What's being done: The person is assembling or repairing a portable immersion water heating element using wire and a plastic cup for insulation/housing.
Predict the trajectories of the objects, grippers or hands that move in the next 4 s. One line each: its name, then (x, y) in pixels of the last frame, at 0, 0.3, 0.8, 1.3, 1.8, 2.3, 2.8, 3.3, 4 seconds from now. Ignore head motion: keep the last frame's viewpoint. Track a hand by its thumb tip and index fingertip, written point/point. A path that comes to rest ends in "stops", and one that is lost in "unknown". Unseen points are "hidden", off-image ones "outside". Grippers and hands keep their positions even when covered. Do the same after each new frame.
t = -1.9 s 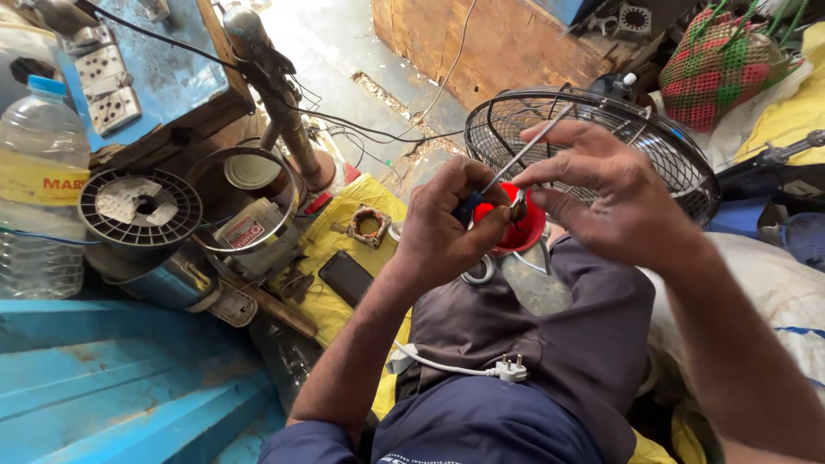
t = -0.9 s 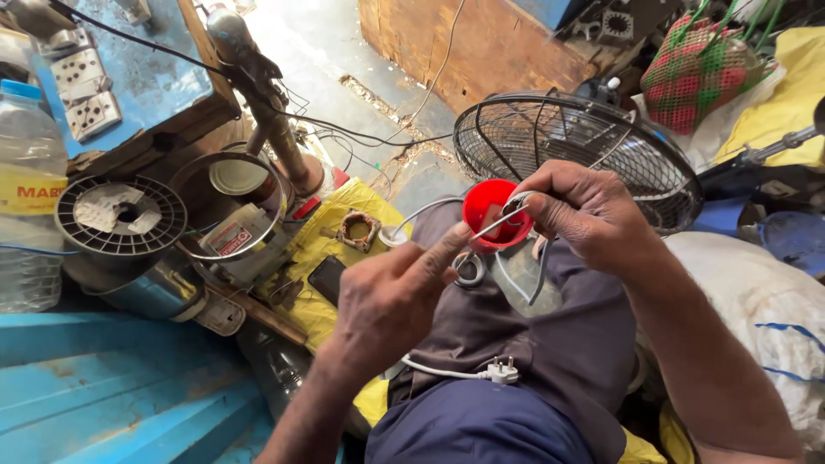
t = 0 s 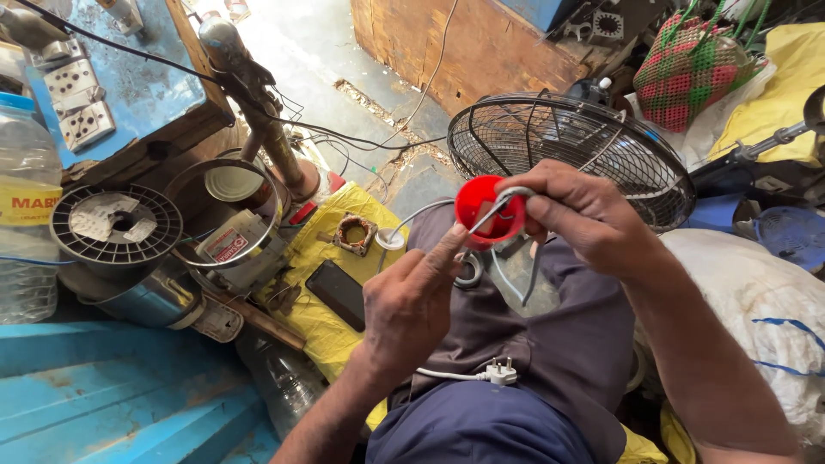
immersion heater coil with red plastic cup: (490, 214) (483, 222) (488, 210) (483, 219) (480, 224) (502, 256) (505, 251) (519, 234) (540, 254)
blue-handled screwdriver: (467, 232) (458, 227) (458, 228) (465, 235) (468, 205) (500, 190) (522, 200) hidden hidden
grey power cord with plug: (525, 294) (535, 286) (540, 280) (538, 276) (531, 280) (530, 226) (531, 289) (536, 288) (523, 289)
left hand: (460, 265)/(463, 223) (446, 258)/(456, 215) (443, 263)/(454, 224) (457, 258)/(465, 222) (464, 229)/(453, 213) (497, 231)/(486, 199) (504, 234)/(492, 193) (372, 233)/(366, 239) (485, 262)/(482, 230)
right hand: (525, 202)/(511, 198) (524, 201)/(512, 192) (523, 183)/(524, 179) (516, 207)/(513, 201) (509, 216)/(511, 210) (504, 253)/(513, 218) (524, 238)/(522, 218) (551, 224)/(561, 228) (585, 245)/(592, 254)

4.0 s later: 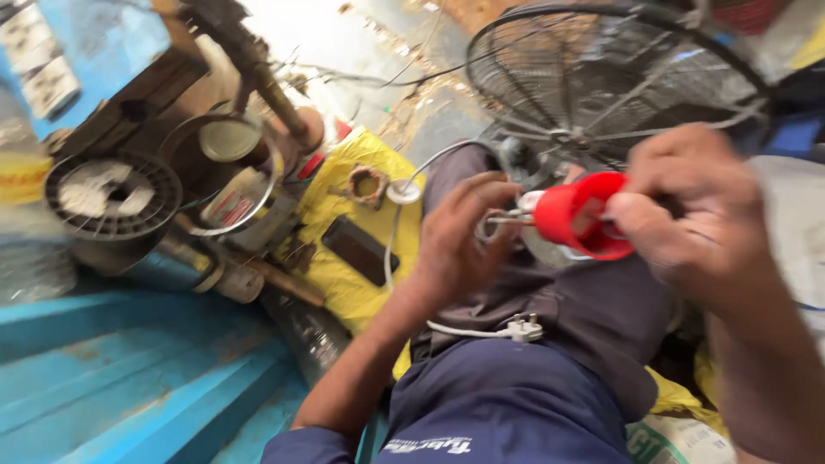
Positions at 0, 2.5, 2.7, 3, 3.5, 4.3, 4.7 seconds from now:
immersion heater coil with red plastic cup: (574, 217) hidden (661, 237) (636, 225) (653, 205) (618, 212) (621, 215)
grey power cord with plug: (554, 258) hidden (618, 276) (630, 264) (655, 266) (708, 262) (683, 261)
left hand: (510, 226)/(506, 191) (443, 240)/(441, 217) (465, 228)/(463, 212) (517, 211)/(509, 166) (663, 257)/(665, 194) (596, 266)/(609, 227) (631, 249)/(653, 214)

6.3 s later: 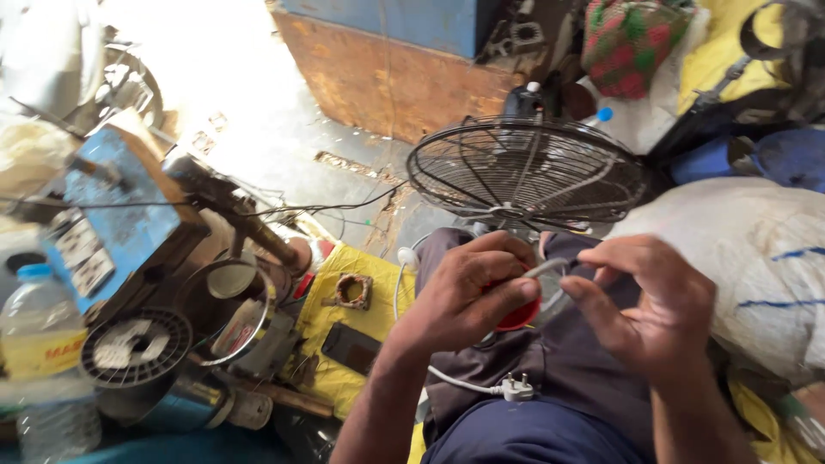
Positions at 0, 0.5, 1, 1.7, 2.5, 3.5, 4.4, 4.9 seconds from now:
immersion heater coil with red plastic cup: (516, 307) (506, 267) (568, 214) (586, 282) (481, 203) (445, 258) (465, 318) (461, 331)
orange and black hacksaw blade: hidden hidden hidden hidden (335, 267) (446, 180) (481, 202) (476, 227)
grey power cord with plug: (557, 268) (553, 295) (613, 227) (608, 260) (532, 264) (482, 434) (506, 336) (516, 305)
left hand: (536, 290)/(528, 285) (505, 247)/(504, 209) (455, 92)/(445, 95) (479, 78)/(472, 95) (350, 301)/(329, 248) (465, 285)/(429, 221) (443, 293)/(441, 270) (445, 316)/(441, 281)
right hand: (569, 272)/(582, 261) (552, 254)/(550, 243) (610, 216)/(607, 200) (669, 289)/(647, 270) (520, 174)/(522, 157) (475, 241)/(469, 222) (525, 320)/(510, 347) (518, 344)/(503, 331)

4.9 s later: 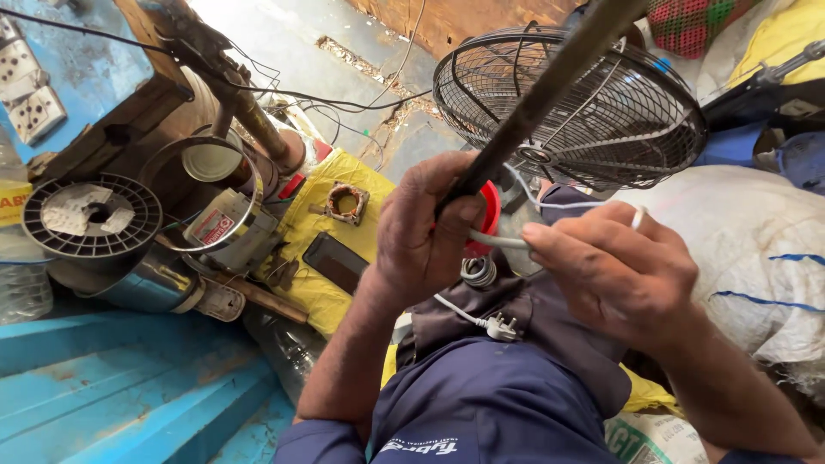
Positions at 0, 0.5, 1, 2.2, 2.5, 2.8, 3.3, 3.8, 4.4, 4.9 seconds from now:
immersion heater coil with red plastic cup: (483, 222) (510, 252) (523, 261) (455, 156) (469, 144) (482, 143) (447, 149) (469, 123) (465, 123) (488, 130)
orange and black hacksaw blade: (535, 103) (629, 180) (652, 232) (577, 54) (528, 136) (529, 140) (538, 85) (518, 74) (518, 67) (535, 131)
grey power cord with plug: (548, 206) (602, 236) (610, 240) (521, 210) (521, 202) (518, 144) (473, 152) (487, 311) (484, 308) (525, 156)
left hand: (474, 202)/(475, 163) (508, 254)/(500, 218) (530, 280)/(515, 247) (480, 227)/(494, 164) (482, 232)/(503, 165) (464, 258)/(488, 192) (489, 212)/(509, 124) (472, 201)/(486, 121) (466, 198)/(483, 131) (467, 270)/(480, 204)
right hand: (537, 247)/(529, 229) (577, 307)/(578, 313) (594, 337)/(595, 345) (524, 167)/(534, 146) (532, 162)/(542, 151) (536, 152)/(549, 147) (520, 159)/(518, 163) (510, 164)/(515, 158) (514, 163)/(513, 169) (537, 161)/(535, 159)

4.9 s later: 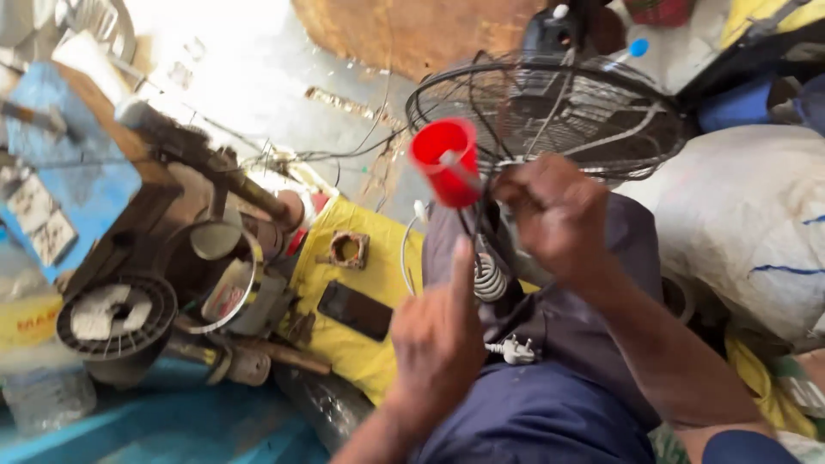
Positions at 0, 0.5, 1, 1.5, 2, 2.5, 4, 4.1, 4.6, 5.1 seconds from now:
immersion heater coil with red plastic cup: (450, 170) (420, 183) (444, 184) (415, 208) (464, 196) (396, 173) (319, 36) (301, 21) (279, 11) hidden
orange and black hacksaw blade: (495, 161) (471, 103) (501, 151) (505, 111) (397, 117) (359, 79) (166, 142) (140, 143) (143, 157) (173, 148)
grey power cord with plug: (490, 187) (481, 341) (505, 237) (441, 213) (525, 252) (479, 223) (407, 164) (395, 155) (378, 131) hidden
left hand: (462, 303)/(455, 243) (447, 247)/(440, 191) (451, 303)/(444, 269) (464, 250)/(462, 189) (406, 287)/(379, 237) (385, 252)/(348, 195) (246, 290)/(204, 250) (235, 293)/(191, 255) (234, 292)/(191, 258) (251, 284)/(209, 249)
right hand: (504, 189)/(500, 189) (473, 218)/(471, 219) (502, 183)/(500, 190) (480, 226)/(478, 226) (510, 159)/(501, 172) (430, 119)/(417, 136) outside outside outside unknown

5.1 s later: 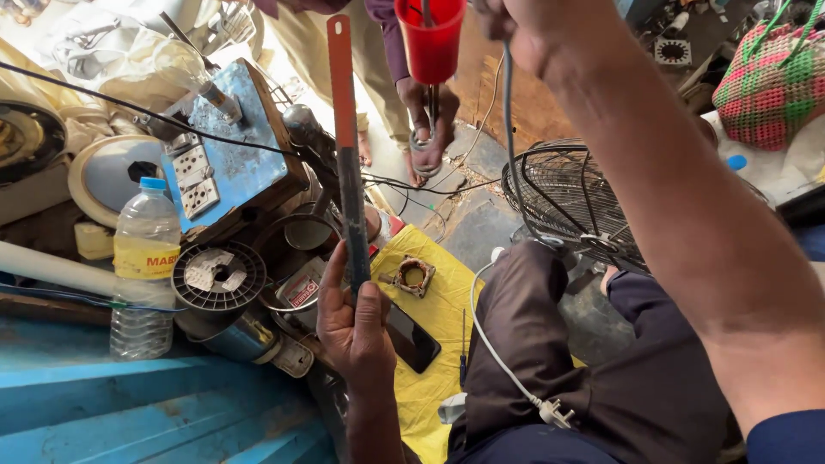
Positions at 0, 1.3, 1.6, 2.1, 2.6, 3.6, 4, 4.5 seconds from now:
immersion heater coil with red plastic cup: hidden (610, 94) (629, 63) (626, 94) (689, 91) (474, 31) stops
orange and black hacksaw blade: (348, 155) (688, 153) (704, 136) (744, 126) (800, 151) (599, 182) (692, 185) (698, 199)
grey power cord with plug: hidden (678, 285) (690, 256) (678, 273) (715, 279) (669, 311) (655, 278) (648, 279)
left hand: (370, 285)/(342, 244) (566, 246)/(608, 189) (599, 233)/(641, 179) (660, 200)/(716, 137) (692, 253)/(742, 183) (552, 311)/(556, 283) (618, 290)/(617, 248) (623, 305)/(631, 247)

